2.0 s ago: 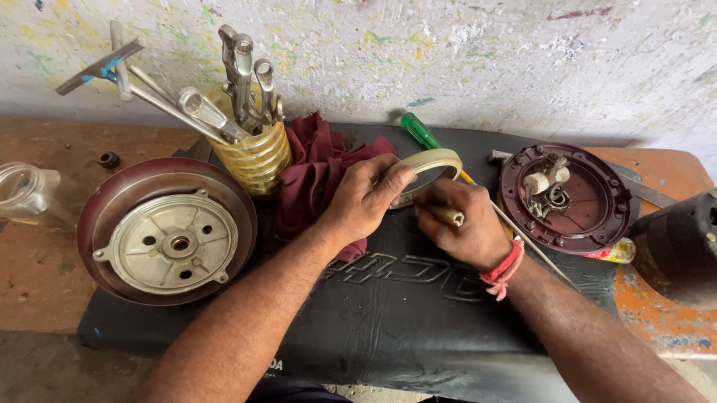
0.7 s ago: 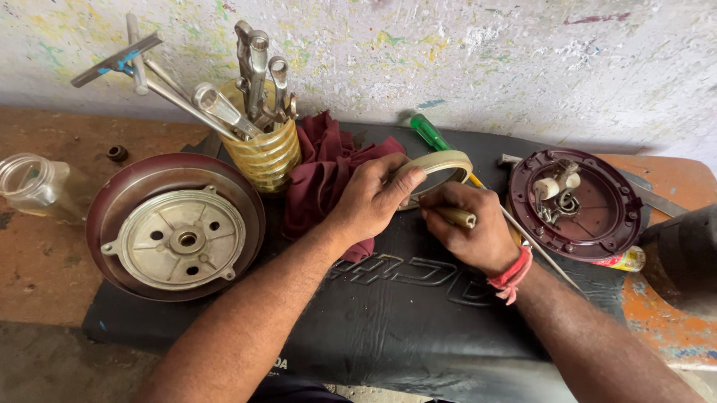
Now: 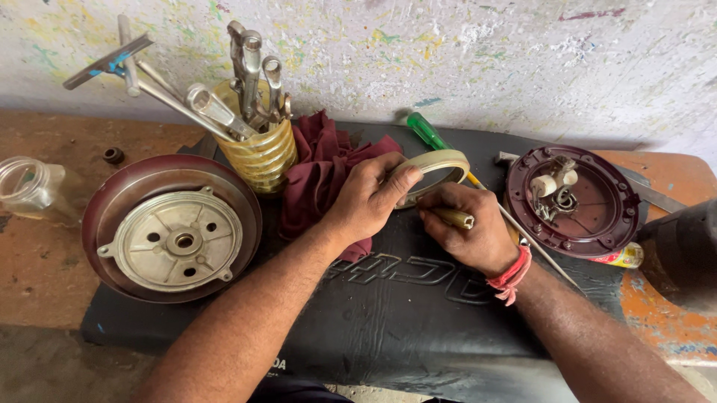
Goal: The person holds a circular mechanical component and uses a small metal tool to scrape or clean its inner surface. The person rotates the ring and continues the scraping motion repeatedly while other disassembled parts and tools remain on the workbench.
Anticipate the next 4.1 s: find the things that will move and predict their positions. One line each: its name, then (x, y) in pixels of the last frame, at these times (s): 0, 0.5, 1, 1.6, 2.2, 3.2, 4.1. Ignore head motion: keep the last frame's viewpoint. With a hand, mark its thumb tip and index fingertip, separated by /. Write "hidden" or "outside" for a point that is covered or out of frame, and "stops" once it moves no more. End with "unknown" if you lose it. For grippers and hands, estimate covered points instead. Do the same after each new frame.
small yellow-handled screwdriver: (451, 216) (450, 216) (445, 211) (541, 178) (506, 194) (395, 232) (390, 226)
left hand: (416, 170)/(411, 186) (416, 170)/(413, 184) (414, 170)/(410, 185) (413, 185)/(412, 171) (448, 176)/(443, 113) (426, 214)/(427, 189) (404, 219)/(402, 209)
right hand: (426, 217)/(422, 205) (425, 218)/(422, 206) (421, 215)/(420, 202) (514, 162)/(512, 151) (469, 174)/(484, 163) (450, 171)/(444, 166) (450, 174)/(445, 165)

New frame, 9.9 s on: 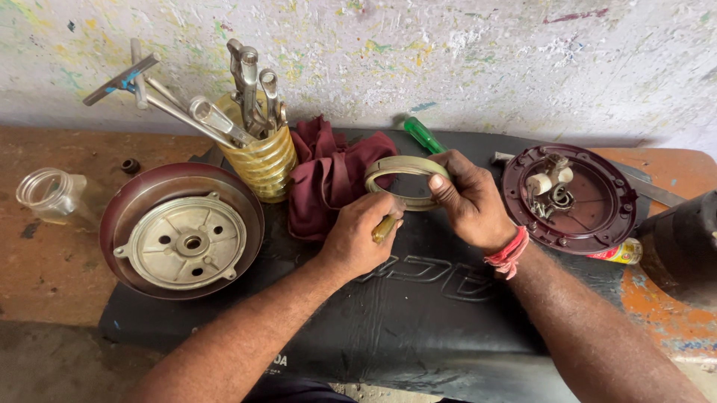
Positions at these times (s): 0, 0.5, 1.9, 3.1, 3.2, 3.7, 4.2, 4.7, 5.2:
right hand: (430, 178)/(421, 171) (429, 179)/(421, 173) (433, 176)/(423, 175) (433, 176)/(421, 173) (433, 177)/(421, 172) (432, 176)/(421, 169) (432, 175)/(422, 172) (433, 179)/(446, 151) (423, 181)/(428, 174)

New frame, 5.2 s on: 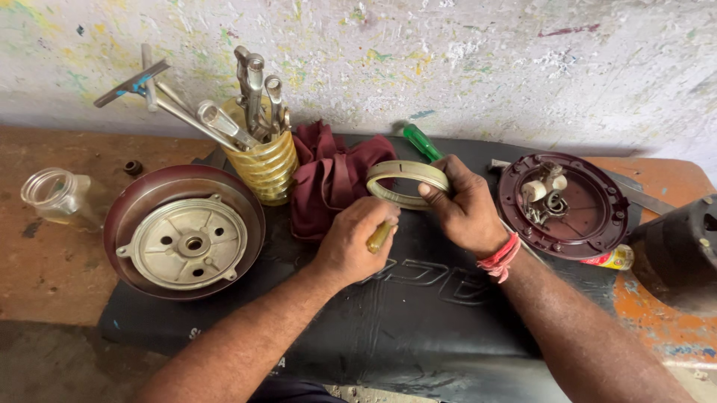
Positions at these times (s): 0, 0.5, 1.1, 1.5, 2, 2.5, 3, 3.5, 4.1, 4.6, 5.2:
small yellow-handled screwdriver: (381, 234) (379, 223) (381, 222) (385, 225) (386, 225) (386, 227) (387, 226) (382, 232) (387, 228) (393, 223) (385, 232)

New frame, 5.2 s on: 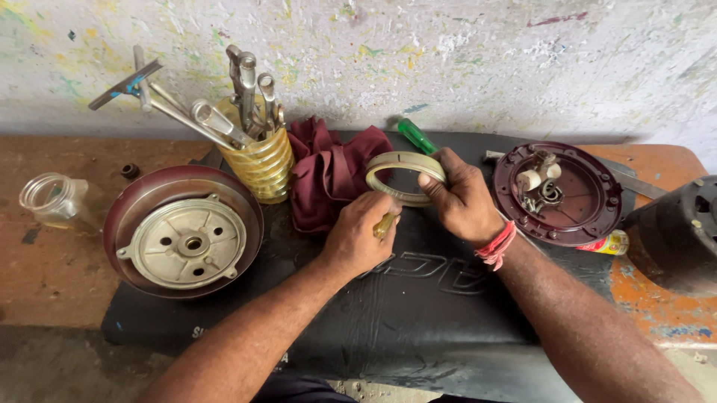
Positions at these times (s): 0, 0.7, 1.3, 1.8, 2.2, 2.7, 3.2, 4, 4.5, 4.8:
pale metal ring: (406, 162) (411, 159) (410, 160) (411, 161) (409, 161) (411, 162) (411, 157) (413, 160) (437, 148) (438, 152)
small yellow-handled screwdriver: (385, 224) (388, 219) (389, 219) (392, 224) (386, 224) (391, 223) (392, 219) (388, 210) (438, 164) (442, 173)
left hand: (397, 219)/(393, 211) (401, 215)/(396, 206) (401, 212)/(397, 208) (401, 216)/(398, 210) (399, 217)/(395, 209) (404, 215)/(399, 209) (400, 214)/(397, 206) (411, 215)/(401, 206) (444, 183)/(429, 165) (441, 188)/(442, 164)
right hand: (420, 177)/(426, 175) (426, 176)/(428, 174) (425, 178)/(427, 173) (426, 175)/(428, 174) (425, 177)/(429, 176) (425, 177)/(431, 176) (426, 175)/(425, 171) (428, 174)/(429, 171) (452, 184)/(463, 127) (436, 203)/(438, 167)

